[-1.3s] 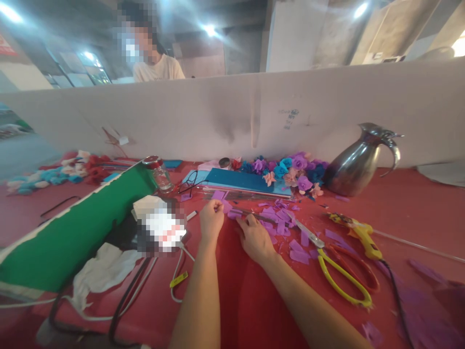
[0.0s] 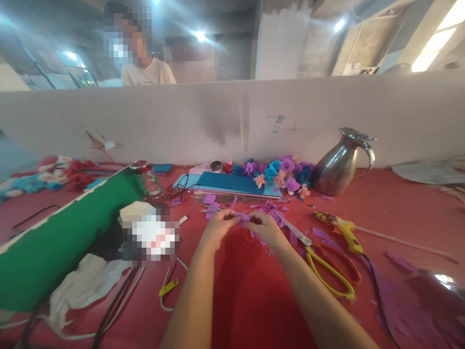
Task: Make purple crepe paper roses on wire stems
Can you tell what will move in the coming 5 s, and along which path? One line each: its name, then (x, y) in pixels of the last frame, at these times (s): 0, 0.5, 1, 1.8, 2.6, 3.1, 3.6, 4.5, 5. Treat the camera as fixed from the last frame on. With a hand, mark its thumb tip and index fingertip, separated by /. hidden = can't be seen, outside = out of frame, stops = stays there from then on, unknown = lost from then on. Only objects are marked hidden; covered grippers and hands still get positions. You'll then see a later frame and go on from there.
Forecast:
yellow hot glue gun: (345, 231) (345, 231) (345, 231) (345, 231) (345, 231) (345, 231) (345, 227) (261, 236) (258, 237)
wire stem with purple tip: (233, 205) (239, 202) (249, 203) (249, 212) (250, 211) (234, 203) (229, 208) (228, 217) (228, 218)
purple crepe paper petal: (243, 218) (248, 208) (257, 204) (254, 204) (255, 204) (251, 219) (241, 229) (235, 233) (235, 234)
left hand: (243, 218)/(242, 217) (250, 212)/(249, 213) (250, 208)/(250, 205) (256, 214)/(250, 215) (257, 216)/(251, 216) (251, 215)/(246, 214) (240, 224)/(235, 222) (233, 232)/(232, 230) (234, 234)/(233, 231)
right hand: (244, 223)/(244, 222) (250, 214)/(254, 214) (260, 208)/(261, 208) (256, 211)/(258, 211) (257, 211)/(259, 209) (257, 222)/(254, 215) (343, 227)/(352, 236) (258, 246)/(266, 256) (256, 247)/(263, 253)

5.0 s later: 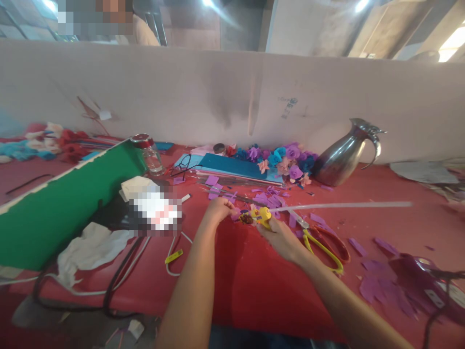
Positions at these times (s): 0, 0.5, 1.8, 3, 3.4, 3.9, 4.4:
yellow hot glue gun: (262, 216) (264, 214) (324, 202) (340, 207) stops
wire stem with purple tip: (230, 199) (230, 198) (250, 193) (269, 198) stops
purple crepe paper petal: (235, 214) (236, 213) (250, 213) (277, 197) (279, 197) (278, 199) (275, 200)
left hand: (235, 214)/(233, 212) (233, 216)/(233, 212) (250, 210)/(252, 205) (271, 204)/(264, 204) (270, 207)/(266, 207) stops
right hand: (258, 226)/(264, 231) (261, 224)/(267, 229) (306, 203)/(308, 205) (284, 193)/(280, 196) (285, 192)/(280, 196) (284, 194)/(279, 196) (282, 195)/(277, 198)

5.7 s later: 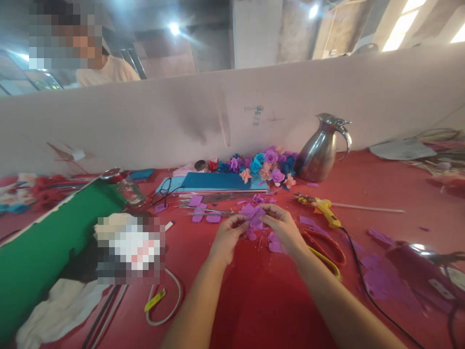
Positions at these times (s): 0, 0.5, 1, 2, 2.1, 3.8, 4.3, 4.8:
right hand: (260, 218)/(256, 212) (260, 219)/(253, 218) (258, 218)/(253, 220) (256, 216)/(256, 220) (256, 217)/(256, 222) (257, 216)/(258, 225) (256, 217)/(257, 225) (259, 218)/(254, 220)

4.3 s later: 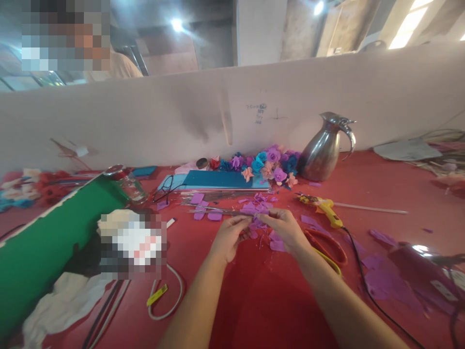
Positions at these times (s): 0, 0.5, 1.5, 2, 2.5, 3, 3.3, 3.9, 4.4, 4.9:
wire stem with purple tip: (254, 218) (253, 218) (240, 212) (238, 212) (237, 212) (239, 212) (241, 212) (239, 212) (241, 208) (244, 213)
purple crepe paper petal: (257, 220) (257, 219) (243, 221) (241, 215) hidden hidden hidden hidden hidden hidden
left hand: (254, 220)/(253, 222) (255, 221)/(251, 220) (245, 216)/(242, 215) (246, 220)/(243, 218) (246, 221)/(243, 219) (246, 221)/(245, 220) (246, 222)/(246, 219) (247, 222)/(243, 223) (245, 216)/(245, 217) (248, 219)/(248, 221)
right hand: (258, 216)/(258, 223) (261, 216)/(256, 219) (248, 227)/(246, 234) (246, 229)/(244, 234) (244, 231)/(241, 234) (244, 230)/(243, 234) (243, 229)/(242, 234) (242, 230)/(243, 236) (244, 227)/(243, 231) (244, 226)/(245, 233)

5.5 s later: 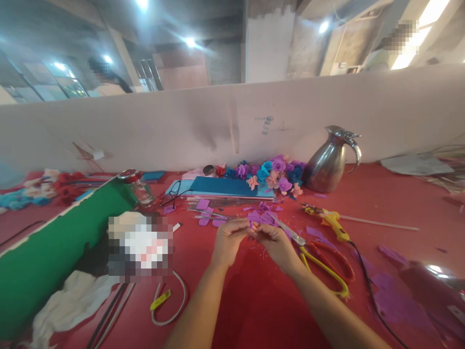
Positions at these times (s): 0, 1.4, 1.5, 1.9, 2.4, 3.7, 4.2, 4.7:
wire stem with purple tip: (250, 222) (240, 214) (235, 212) (219, 208) (221, 201) (219, 212) (217, 211) (212, 219)
left hand: (254, 227)/(257, 232) (250, 224)/(249, 224) (242, 219)/(241, 221) (223, 211)/(221, 210) (221, 210)/(221, 211) (220, 225)/(222, 226) (218, 223)/(219, 223) (210, 221)/(212, 221)
right hand: (251, 234)/(249, 240) (252, 231)/(251, 238) (252, 233)/(249, 239) (265, 230)/(257, 226) (281, 226)/(271, 218) (262, 228)/(260, 237) (237, 235)/(230, 229) (224, 238)/(221, 227)

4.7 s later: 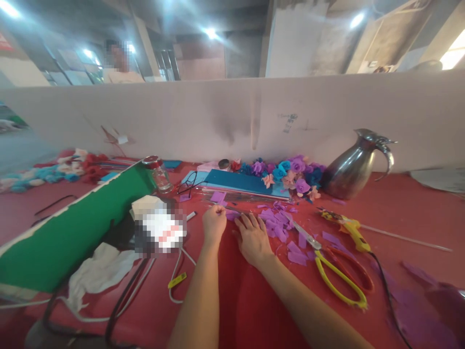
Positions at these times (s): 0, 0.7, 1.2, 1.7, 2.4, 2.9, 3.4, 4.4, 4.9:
yellow hot glue gun: (351, 228) (351, 228) (351, 228) (329, 225) (294, 221) (295, 232) (287, 251) (287, 245) (339, 222)
wire stem with purple tip: (226, 210) (242, 200) (242, 202) (240, 207) (254, 212) (244, 212) (249, 217) (252, 220) (254, 220)
purple crepe paper petal: (232, 215) (262, 220) (263, 217) (256, 223) (262, 229) (251, 241) (247, 248) stops
left hand: (224, 212)/(226, 212) (255, 210)/(254, 215) (259, 221)/(252, 216) (254, 226)/(246, 222) (271, 235)/(266, 227) (256, 232)/(249, 231) (251, 241)/(249, 237) stops
right hand: (237, 230)/(235, 219) (265, 223)/(260, 221) (303, 222)/(297, 218) unknown

